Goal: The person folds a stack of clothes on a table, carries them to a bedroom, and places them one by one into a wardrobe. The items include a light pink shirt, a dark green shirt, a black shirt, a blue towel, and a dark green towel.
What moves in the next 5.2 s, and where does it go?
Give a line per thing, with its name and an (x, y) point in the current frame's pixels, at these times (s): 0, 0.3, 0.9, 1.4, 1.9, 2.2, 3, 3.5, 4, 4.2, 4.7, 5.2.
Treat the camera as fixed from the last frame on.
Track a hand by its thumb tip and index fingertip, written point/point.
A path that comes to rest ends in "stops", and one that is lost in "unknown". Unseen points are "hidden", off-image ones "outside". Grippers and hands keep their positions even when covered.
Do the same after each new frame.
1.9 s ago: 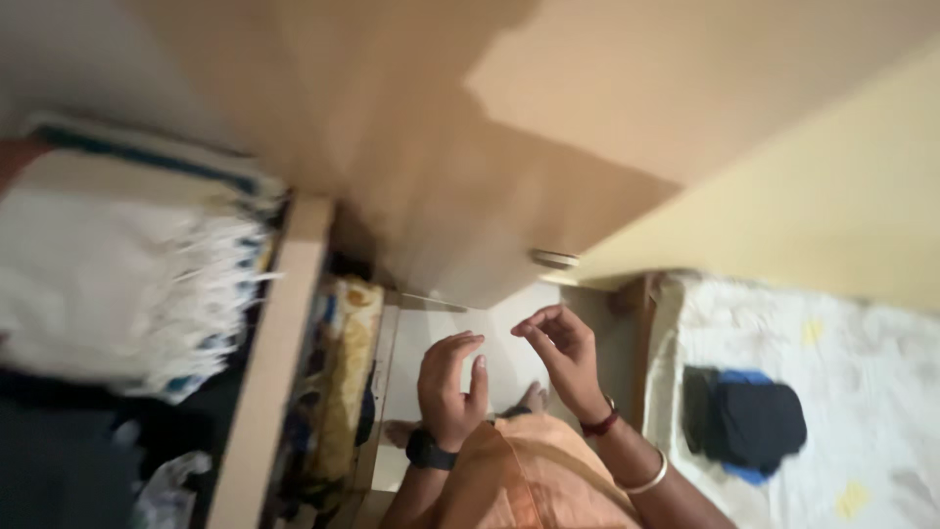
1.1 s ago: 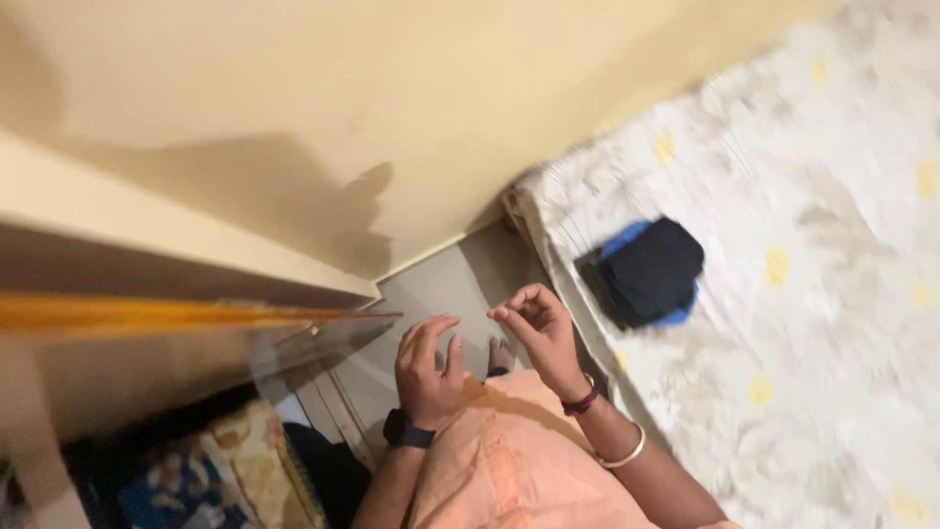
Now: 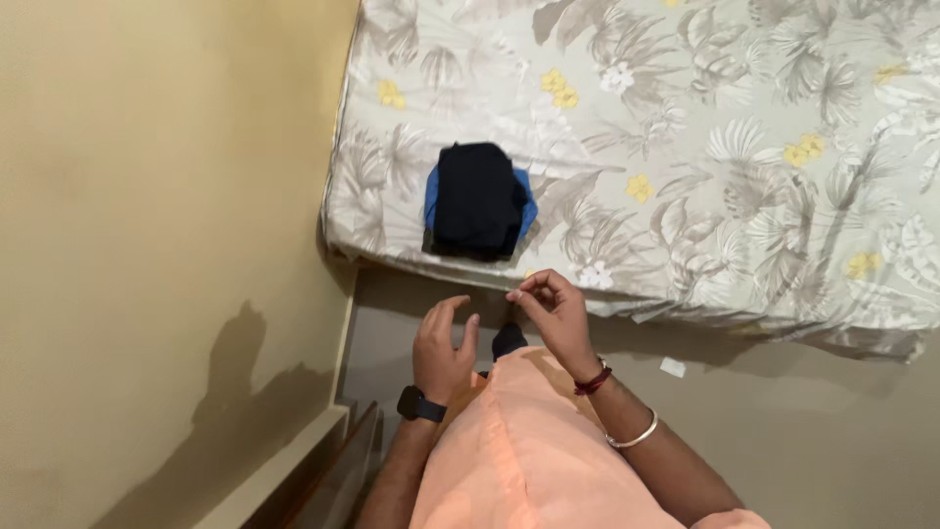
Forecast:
folded black shirt: (474, 195) (474, 195) (474, 195) (474, 195) (478, 198) (477, 201) (482, 197) (499, 187) (573, 162) (563, 154) (513, 129) (471, 166)
left hand: (473, 316)/(465, 300) (498, 274)/(487, 258) (483, 238)/(466, 218) (467, 222)/(456, 207) (458, 225)/(438, 215) (456, 226)/(434, 211) (472, 209)/(460, 199) (486, 210)/(468, 187) (526, 226)/(558, 181) (536, 224)/(546, 160) (506, 206)/(483, 103) (452, 218)/(456, 207)
right hand: (519, 292)/(521, 292) (537, 263)/(537, 257) (512, 233)/(511, 225) (470, 225)/(473, 216) (523, 239)/(524, 233) (556, 246)/(557, 238) (573, 239)/(571, 232) (548, 230)/(545, 222) (567, 197)/(577, 189) (570, 194)/(576, 182) (493, 204)/(504, 170) (507, 186)/(519, 158)

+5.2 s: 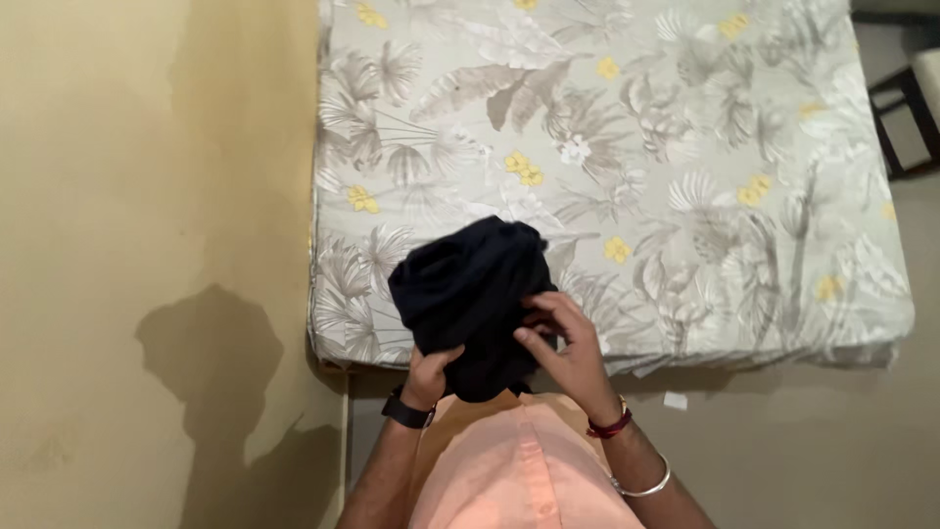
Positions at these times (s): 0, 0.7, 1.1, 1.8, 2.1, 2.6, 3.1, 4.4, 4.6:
folded black shirt: (474, 304) (496, 383) (478, 446) outside outside outside outside outside outside
left hand: (460, 349)/(463, 340) (505, 449)/(462, 391) (472, 511)/(428, 465) outside outside outside outside outside outside
right hand: (519, 333)/(525, 302) (548, 387)/(525, 314) (532, 434)/(497, 384) outside outside outside outside outside outside

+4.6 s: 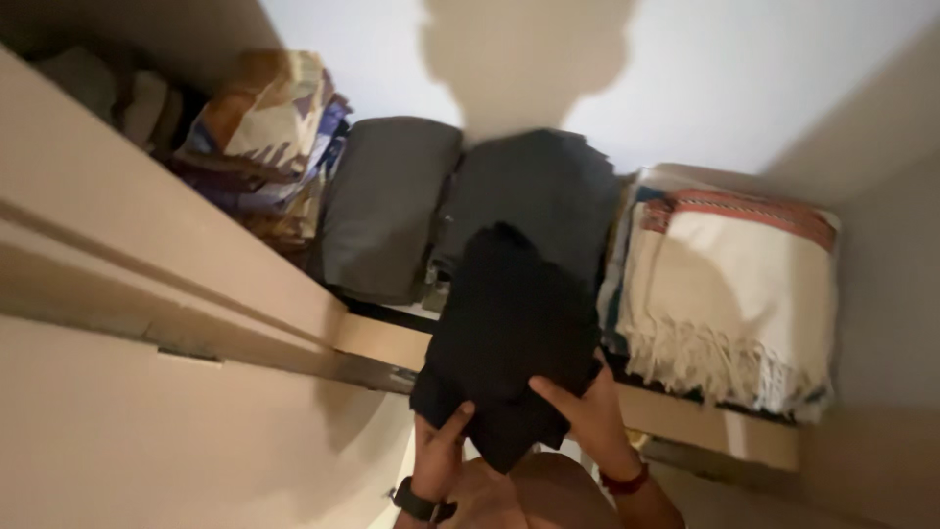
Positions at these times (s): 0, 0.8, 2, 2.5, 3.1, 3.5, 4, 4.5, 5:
folded black shirt: (508, 345) (463, 278) (366, 168) (369, 180) (377, 186) stops
left hand: (468, 407)/(449, 372) (441, 352)/(415, 321) (406, 211)/(382, 171) (412, 211)/(355, 168) (410, 219)/(366, 172) (412, 221)/(371, 177) (535, 301)/(523, 265) (539, 270)/(518, 214) (554, 271)/(541, 227)
right hand: (533, 379)/(551, 339) (489, 293)/(494, 268) (412, 170)/(392, 133) (382, 168)/(377, 142) (400, 191)/(401, 155) (461, 221)/(466, 219) (564, 328)/(581, 309) (525, 300)/(566, 256) (547, 312)/(579, 274)

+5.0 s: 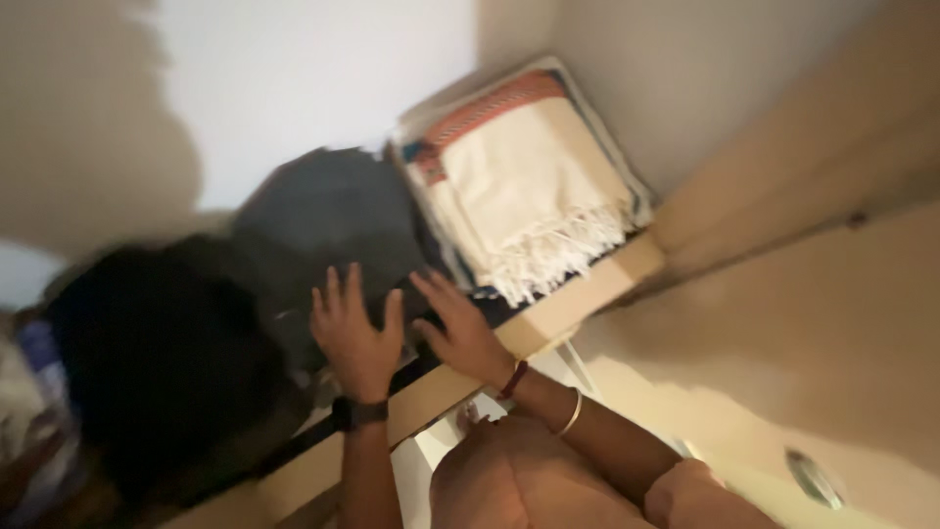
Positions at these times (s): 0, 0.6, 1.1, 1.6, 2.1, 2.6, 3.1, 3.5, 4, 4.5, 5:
left hand: (396, 290)/(352, 263) (610, 389)/(620, 376) outside outside outside outside outside outside outside outside outside
right hand: (421, 324)/(416, 275) (607, 435)/(610, 418) outside outside outside outside outside outside outside outside outside

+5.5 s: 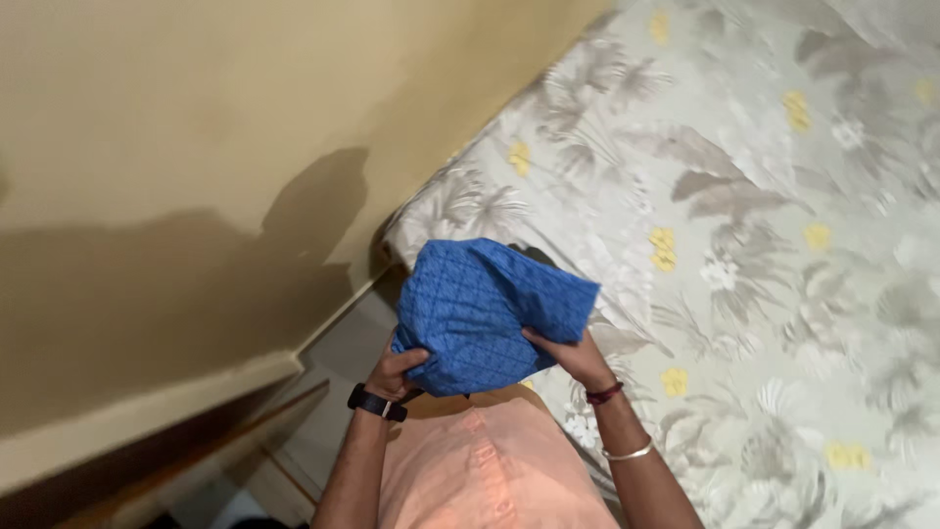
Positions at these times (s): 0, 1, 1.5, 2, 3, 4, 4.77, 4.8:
blue checked cloth: (489, 314) (286, 515) outside outside outside outside outside outside
left hand: (422, 353)/(430, 314) outside outside outside outside outside outside outside
right hand: (526, 335)/(533, 307) (324, 456)/(296, 417) outside outside outside outside outside outside

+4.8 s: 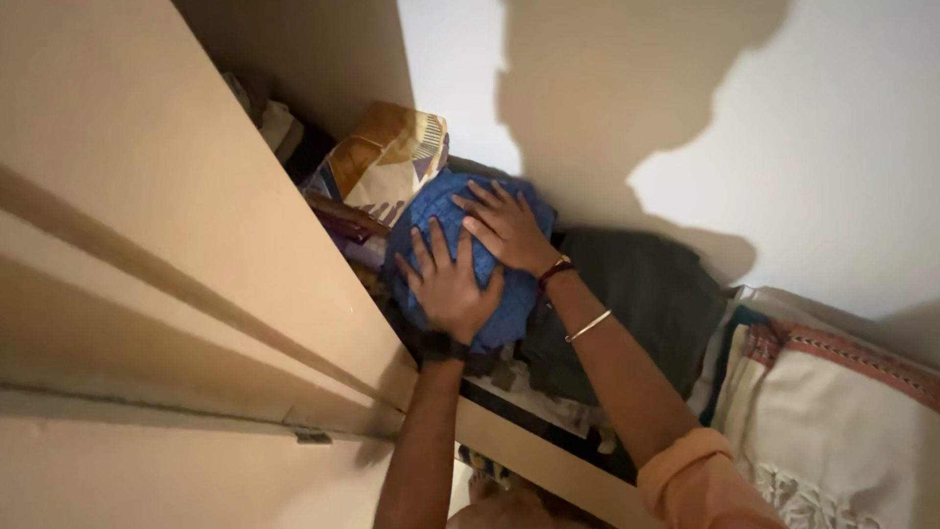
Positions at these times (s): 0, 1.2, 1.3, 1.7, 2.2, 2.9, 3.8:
blue checked cloth: (470, 257) (471, 258) (471, 258) (470, 259) (487, 241) stops
left hand: (500, 266)/(463, 218) (489, 255)/(458, 217) (488, 258)/(458, 217) (486, 262)/(455, 220) (493, 265)/(460, 217) (626, 439)/(634, 413) outside
right hand: (465, 223)/(456, 199) (472, 223)/(467, 201) (471, 224)/(465, 202) (470, 225)/(464, 205) (513, 240)/(515, 223) (657, 485)/(656, 484) outside

